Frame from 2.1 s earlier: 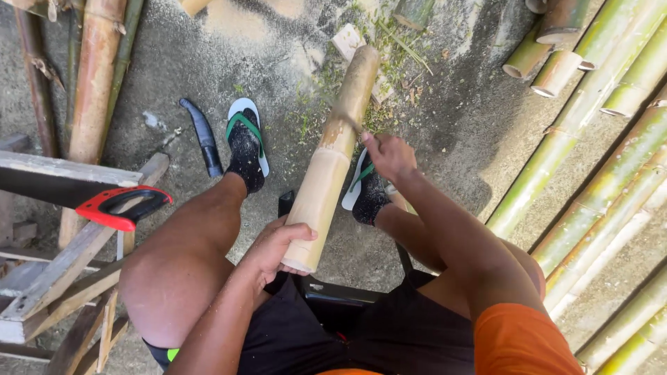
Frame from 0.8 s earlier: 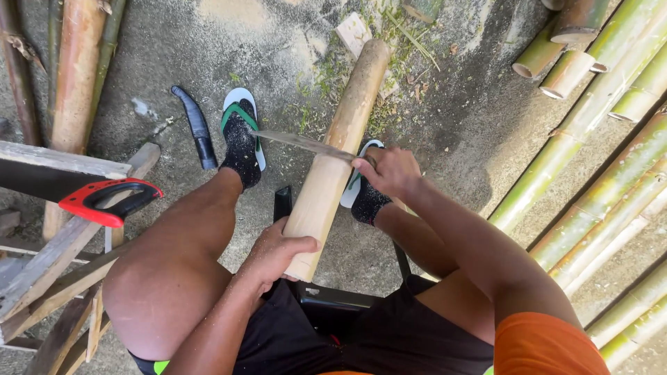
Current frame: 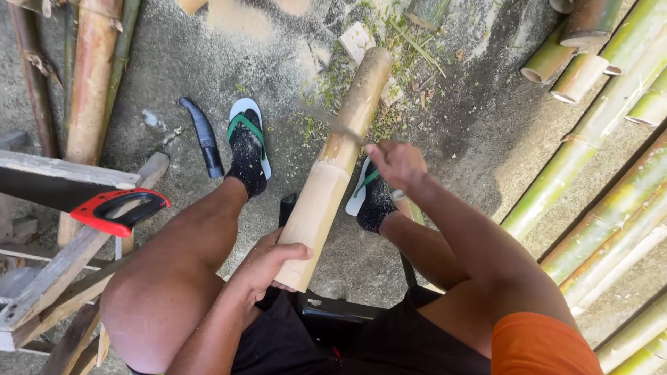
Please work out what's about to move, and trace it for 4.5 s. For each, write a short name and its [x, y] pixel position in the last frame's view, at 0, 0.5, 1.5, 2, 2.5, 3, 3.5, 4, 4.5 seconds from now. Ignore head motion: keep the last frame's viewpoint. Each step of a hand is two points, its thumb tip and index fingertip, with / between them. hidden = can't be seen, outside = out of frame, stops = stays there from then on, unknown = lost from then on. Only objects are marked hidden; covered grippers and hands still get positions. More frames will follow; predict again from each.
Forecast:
pale scraped bamboo tube: [332, 170] [332, 171] [330, 165] [329, 169] [333, 181] [338, 181] [336, 199] [355, 180] [357, 189]
long-bladed knife: [347, 133] [359, 106] [321, 139] [332, 133] [356, 118] [391, 164] [434, 145] [369, 154] [362, 146]
left hand: [307, 251]/[306, 234] [308, 251]/[308, 236] [301, 248]/[303, 233] [301, 250]/[307, 243] [316, 254]/[315, 236] [337, 231]/[340, 224] [333, 231]/[349, 229] [351, 229]/[356, 233] [361, 254]/[353, 243]
right hand: [370, 145]/[387, 161] [382, 138]/[394, 155] [359, 150]/[373, 162] [364, 146]/[377, 158] [373, 160]/[389, 163] [392, 209]/[404, 214] [434, 207]/[441, 199] [392, 181]/[403, 186] [384, 171]/[393, 191]

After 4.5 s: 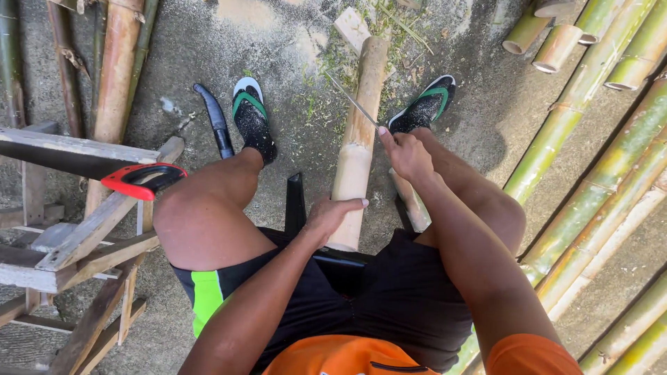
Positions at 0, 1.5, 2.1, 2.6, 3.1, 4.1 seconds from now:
pale scraped bamboo tube: [357, 146] [348, 138] [348, 151] [347, 157] [345, 163] [332, 158]
long-bladed knife: [361, 109] [331, 143] [325, 144] [379, 121] [390, 90] [323, 153]
left hand: [364, 203]/[357, 200] [360, 172]/[341, 165] [362, 181]/[341, 176] [359, 181]/[345, 182] [361, 185]/[346, 183] [346, 195]/[342, 191]
right hand: [381, 128]/[391, 152] [356, 150]/[376, 159] [351, 153]/[371, 164] [392, 139]/[391, 164] [403, 139]/[390, 164] [347, 162]/[368, 159]

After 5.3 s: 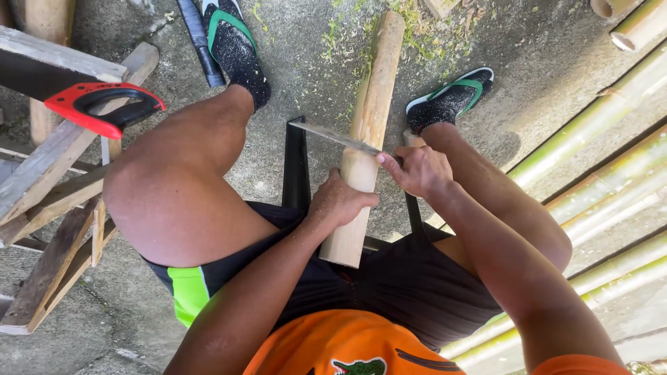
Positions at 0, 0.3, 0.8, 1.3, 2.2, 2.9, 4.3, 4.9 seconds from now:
pale scraped bamboo tube: [366, 141] [368, 140] [365, 147] [363, 148] [363, 154] [363, 148] stops
long-bladed knife: [347, 142] [361, 111] [357, 110] [363, 88] [369, 89] [328, 143] [349, 123] [352, 116]
right hand: [378, 156]/[400, 165] [382, 135]/[403, 144] [381, 128]/[405, 135] [383, 114]/[410, 129] [392, 102]/[415, 124] [361, 149]/[382, 151] [370, 140]/[392, 140] [379, 117]/[403, 140]

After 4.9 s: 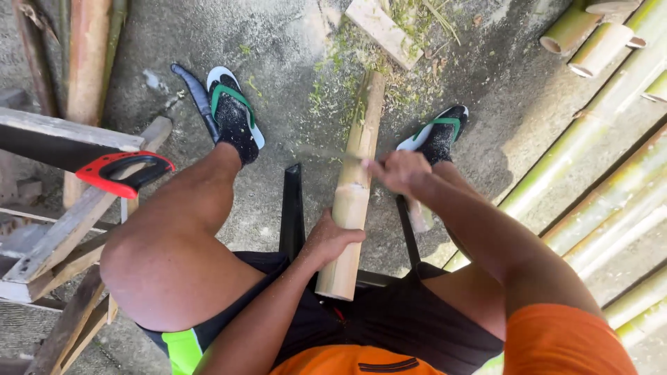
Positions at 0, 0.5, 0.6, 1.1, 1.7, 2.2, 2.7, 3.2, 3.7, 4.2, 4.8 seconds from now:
long-bladed knife: [344, 156] [337, 189] [358, 130] [354, 125] [346, 176] [376, 120] [364, 132] [365, 137] [385, 117] [340, 176] [340, 176]
left hand: [363, 236]/[338, 210] [366, 244]/[334, 217] [367, 245]/[333, 215] [369, 243]/[336, 216] [368, 242]/[337, 213] [368, 245]/[334, 214] [366, 239]/[339, 217] [367, 241]/[340, 214] [355, 234]/[333, 219] [360, 231]/[353, 219] [355, 229]/[342, 212]
right hand: [367, 155]/[394, 173] [365, 190]/[386, 187] [379, 154]/[404, 163] [375, 138]/[401, 157] [374, 176]/[395, 179] [398, 130]/[424, 143] [386, 150]/[416, 168] [389, 160]/[416, 164] [400, 138]/[422, 149] [369, 191]/[383, 193] [368, 183]/[384, 180]

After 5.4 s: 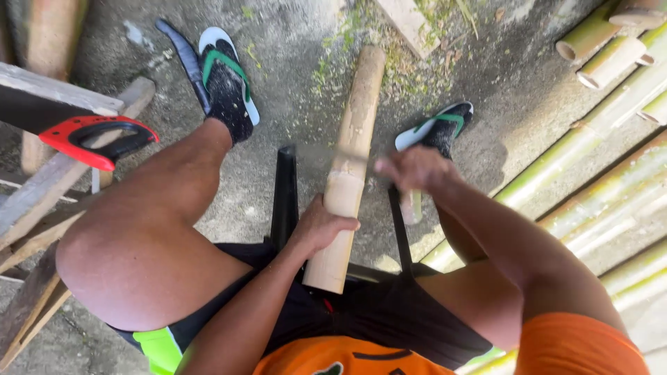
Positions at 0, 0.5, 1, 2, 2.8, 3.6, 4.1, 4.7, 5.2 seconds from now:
long-bladed knife: [344, 155] [344, 159] [376, 106] [350, 168] [348, 169] [341, 195] [342, 183] [371, 134] [339, 181]
left hand: [356, 225]/[338, 201] [354, 228]/[343, 205] [354, 231]/[342, 208] [355, 228]/[333, 205] [355, 227]/[328, 200] [363, 232]/[339, 197] [363, 232]/[327, 202] [361, 242]/[325, 211] [360, 242]/[328, 214]
right hand: [378, 176]/[396, 175] [384, 155]/[408, 162] [405, 123]/[413, 144] [382, 191]/[398, 193] [387, 176]/[405, 191] [374, 200]/[391, 191] [374, 191]/[393, 189] [388, 161]/[404, 164] [372, 189]/[393, 185]

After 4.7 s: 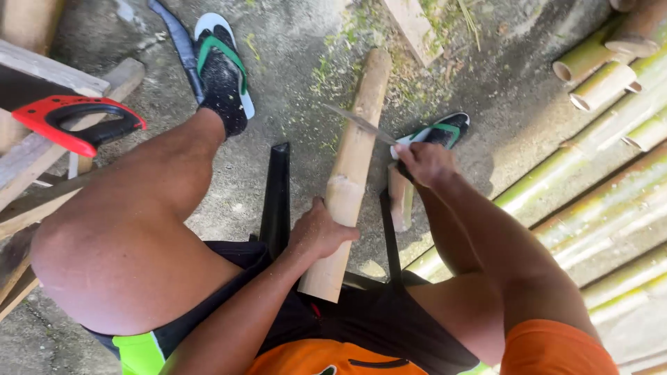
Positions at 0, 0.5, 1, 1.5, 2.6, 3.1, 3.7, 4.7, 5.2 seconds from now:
pale scraped bamboo tube: [348, 177] [347, 173] [345, 174] [348, 179] [341, 178] [310, 192] [352, 172] [448, 102] [450, 66]
long-bladed knife: [368, 126] [333, 173] [332, 178] [353, 131] [380, 100] [429, 112] [454, 200] [418, 47] [411, 29]
left hand: [356, 237]/[318, 203] [355, 237]/[321, 207] [355, 234]/[319, 206] [358, 235]/[324, 211] [350, 236]/[315, 205] [302, 228]/[281, 176] [320, 211]/[262, 169] [399, 141]/[366, 68] [390, 133]/[327, 35]
right hand: [385, 154]/[399, 158] [368, 183]/[389, 179] [374, 180]/[395, 180] [394, 142]/[409, 153] [403, 122]/[414, 140] [443, 149]/[455, 150] [433, 229]/[431, 233] [414, 112]/[421, 118] [425, 81]/[407, 104]

